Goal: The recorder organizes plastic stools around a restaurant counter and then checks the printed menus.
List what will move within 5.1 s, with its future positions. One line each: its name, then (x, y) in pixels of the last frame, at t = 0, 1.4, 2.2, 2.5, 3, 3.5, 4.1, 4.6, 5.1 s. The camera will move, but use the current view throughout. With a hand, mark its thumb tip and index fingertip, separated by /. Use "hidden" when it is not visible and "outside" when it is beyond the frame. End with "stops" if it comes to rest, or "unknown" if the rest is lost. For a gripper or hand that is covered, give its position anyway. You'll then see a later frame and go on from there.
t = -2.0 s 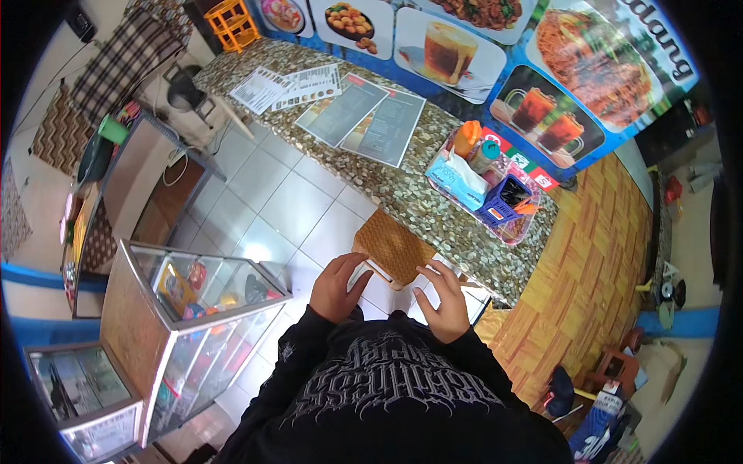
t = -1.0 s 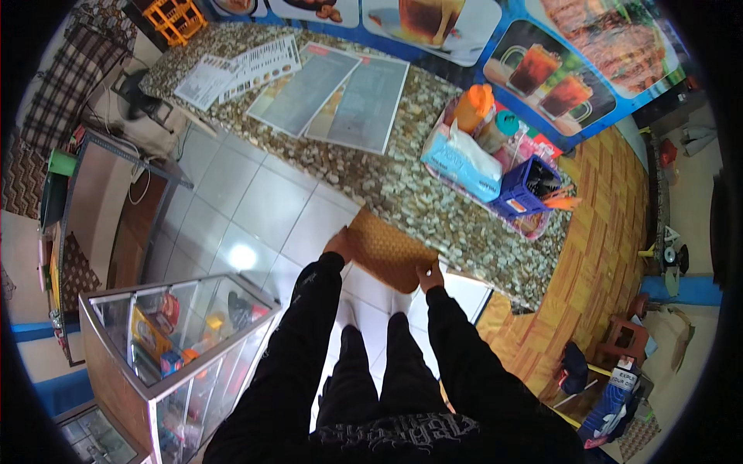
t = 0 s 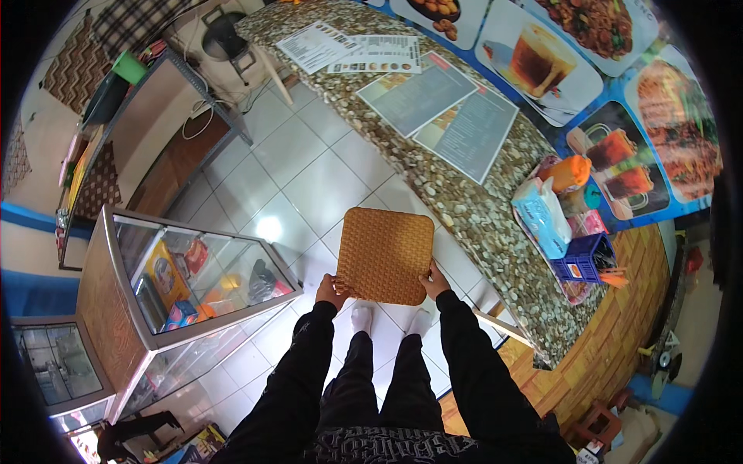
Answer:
tan woven-pattern plastic stool: (385, 256) (371, 256) (361, 249) (356, 251) (324, 260) (293, 273) (251, 268) (207, 220) (205, 136)
left hand: (353, 290)/(335, 280) (328, 260)/(327, 260) (311, 250)/(317, 265) (305, 261)/(308, 262) (274, 288)/(266, 271) (236, 317)/(226, 291) (209, 313)/(197, 286) (169, 274)/(163, 252) (163, 199)/(157, 191)
right hand: (417, 275)/(428, 252) (396, 260)/(412, 263) (398, 254)/(407, 252) (408, 257)/(415, 246) (417, 279)/(431, 245) (438, 289)/(451, 237) (388, 272)/(395, 230) (324, 231)/(345, 187) (292, 113)/(306, 90)

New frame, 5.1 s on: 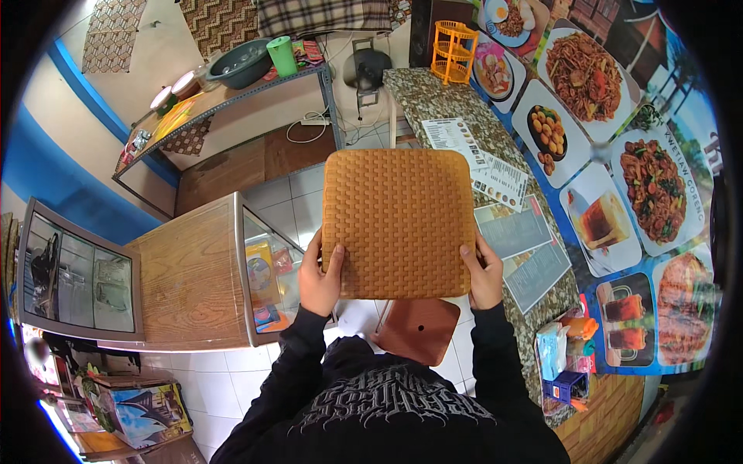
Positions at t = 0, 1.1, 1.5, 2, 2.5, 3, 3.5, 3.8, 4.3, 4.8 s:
tan woven-pattern plastic stool: (398, 224) (389, 203) (394, 213) (392, 223) (395, 182) (401, 174) stops
left hand: (340, 247)/(325, 230) (363, 201)/(357, 197) (369, 211)/(364, 206) (367, 236)/(362, 243) (382, 203)/(377, 200) (391, 216)/(385, 204) (399, 263)/(394, 240) (382, 294)/(376, 273) (379, 323)/(378, 305) (388, 340)/(387, 324)
right hand: (464, 248)/(470, 227) (410, 205)/(420, 196) (414, 218)/(425, 208) (408, 244)/(418, 249) (412, 200)/(424, 203) (415, 209)/(422, 199) (434, 265)/(443, 246) (442, 318)/(452, 299) (432, 353)/(445, 339) (446, 370)/(458, 358)

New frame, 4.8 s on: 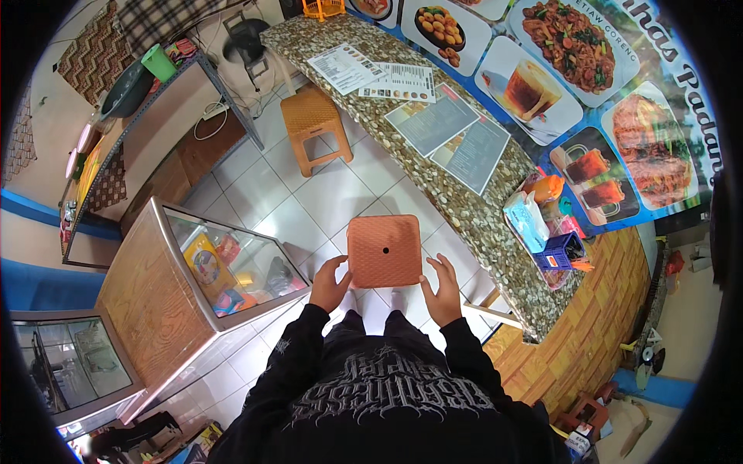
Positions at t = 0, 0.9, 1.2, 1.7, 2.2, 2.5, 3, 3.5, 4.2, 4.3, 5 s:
reddish plastic stool with seat hole: (385, 251) (386, 255) (387, 256) (401, 270) (413, 282) (412, 279) (397, 255) (379, 268) (381, 269) (383, 269) (389, 266)
left hand: (353, 272)/(346, 257) (353, 255)/(346, 259) (359, 254)/(351, 263) (372, 266)/(361, 273) (386, 274)/(371, 276) (384, 269)/(369, 270) (371, 236)/(360, 240) (367, 242)/(353, 238) (346, 270)/(344, 281) (346, 269)/(343, 281) (357, 250)/(348, 262)
right hand: (424, 278)/(431, 261) (406, 259)/(417, 256) (406, 257)/(417, 260) (420, 275)/(427, 279) (431, 288)/(441, 292) (428, 289)/(441, 295) (413, 270)/(425, 279) (385, 290)/(388, 295) (392, 253)/(408, 246) (392, 252)/(409, 245) (408, 253)/(424, 257)

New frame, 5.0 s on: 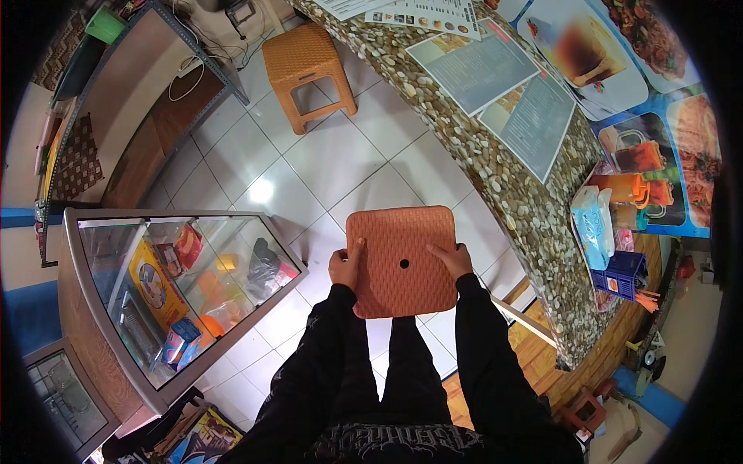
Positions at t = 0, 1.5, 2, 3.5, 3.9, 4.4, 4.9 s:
reddish plastic stool with seat hole: (404, 263) (376, 352) (264, 184) (326, 166) (330, 161) (337, 153) (337, 153)
left hand: (363, 242)/(350, 255) (298, 331)/(269, 289) (203, 218)/(179, 186) (320, 216)/(308, 196) (329, 224)/(316, 204) (345, 239)/(330, 226) (347, 325)/(343, 323)
right hand: (431, 249)/(450, 251) (498, 329)/(505, 282) (414, 202)/(453, 123) (371, 199)/(375, 176) (370, 207)/(371, 185) (403, 224)/(417, 196) (432, 287)/(451, 277)

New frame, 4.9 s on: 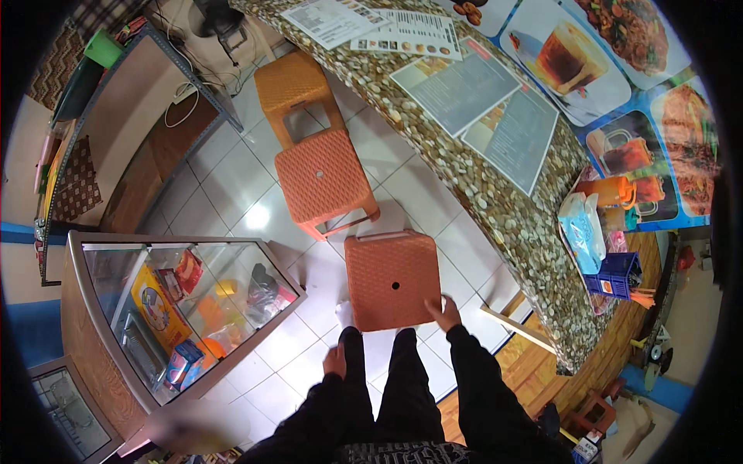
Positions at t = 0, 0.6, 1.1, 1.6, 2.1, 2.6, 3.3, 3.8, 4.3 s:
reddish plastic stool with seat hole: (395, 283) (389, 286) (385, 290) (389, 296) (390, 297) (402, 298) (390, 297) stops
left hand: (340, 346)/(335, 343) (354, 274)/(345, 287) (350, 272)/(336, 281) (375, 266)/(350, 266) (390, 279)/(377, 252) (358, 282)/(339, 283) (361, 285)/(342, 293) (361, 283)/(341, 287) (358, 286)/(335, 296)
right hand: (420, 302)/(439, 290) (411, 284)/(423, 282) (408, 294)/(428, 288) (405, 309)/(412, 308) (408, 318)/(404, 334) (432, 283)/(440, 283) (411, 297)/(435, 288) (411, 293)/(429, 294) (410, 291)/(427, 296)

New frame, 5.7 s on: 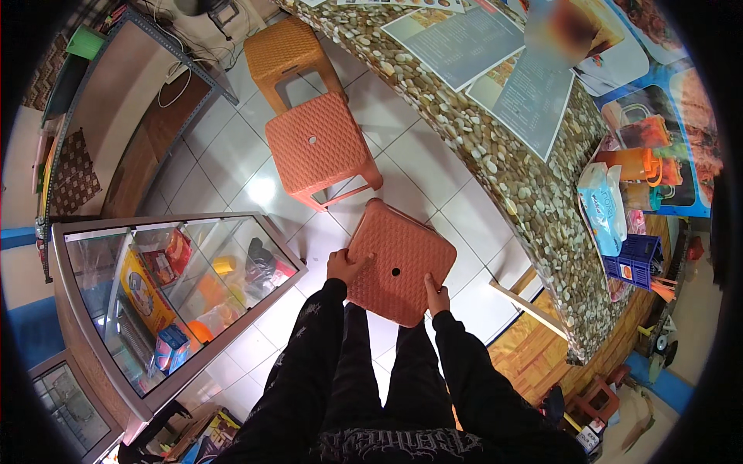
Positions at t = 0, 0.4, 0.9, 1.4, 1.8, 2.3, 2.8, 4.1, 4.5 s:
reddish plastic stool with seat hole: (397, 269) (395, 271) (399, 280) (392, 274) (371, 276) (373, 286) (387, 286) (385, 282) (382, 276)
left hand: (364, 256)/(341, 254) (359, 256)/(338, 265) (365, 262)/(341, 270) (364, 249)/(337, 250) (312, 255)/(301, 256) (324, 275)/(330, 291) (343, 267)/(334, 282) (336, 269)/(332, 277) (342, 263)/(333, 273)
right hand: (420, 275)/(430, 285) (415, 282)/(425, 296) (440, 293)/(425, 299) (428, 296)/(411, 303) (387, 250)/(408, 243) (393, 263)/(419, 261) (411, 265)/(432, 266) (425, 273)/(432, 268) (417, 274)/(426, 273)

